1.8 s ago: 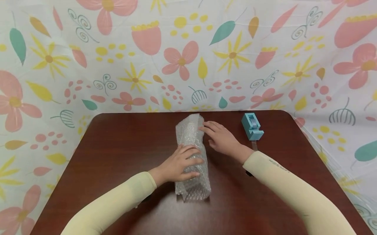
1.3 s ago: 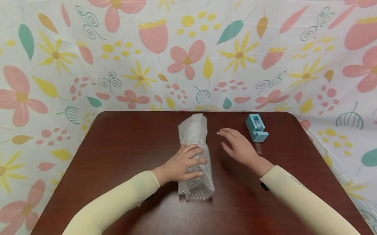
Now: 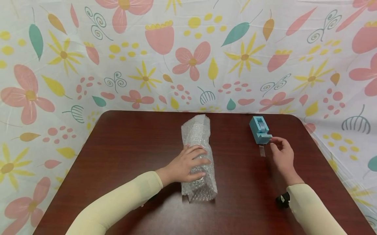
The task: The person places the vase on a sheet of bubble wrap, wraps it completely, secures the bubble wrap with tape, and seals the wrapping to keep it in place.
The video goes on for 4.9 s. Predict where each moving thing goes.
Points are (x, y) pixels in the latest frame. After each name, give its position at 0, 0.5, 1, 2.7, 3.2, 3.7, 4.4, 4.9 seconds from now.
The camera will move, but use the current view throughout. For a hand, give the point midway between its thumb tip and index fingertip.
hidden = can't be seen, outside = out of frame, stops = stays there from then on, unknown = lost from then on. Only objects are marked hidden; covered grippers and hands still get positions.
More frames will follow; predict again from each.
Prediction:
strip of clear tape: (262, 151) (262, 151) (262, 150) hidden (270, 148) (274, 153) (269, 148) (268, 148)
right hand: (279, 140) (275, 143) (272, 144) unknown

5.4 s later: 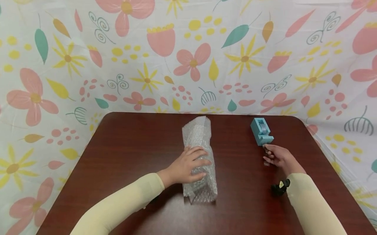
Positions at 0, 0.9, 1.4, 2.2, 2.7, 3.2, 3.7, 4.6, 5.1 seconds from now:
strip of clear tape: (266, 151) (260, 147) (237, 147) (208, 140) (199, 142) (198, 143) (199, 143) (202, 142) (205, 145)
right hand: (270, 145) (263, 142) (234, 137) (205, 135) (199, 141) (196, 143) (196, 143) (207, 139) (217, 146)

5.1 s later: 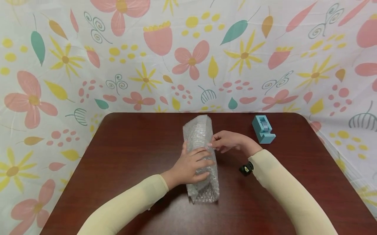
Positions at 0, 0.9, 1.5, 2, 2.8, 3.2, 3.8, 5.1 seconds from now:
left hand: (218, 169) (219, 168) (216, 166) (215, 166) (214, 166) (214, 166) (216, 167) (198, 149)

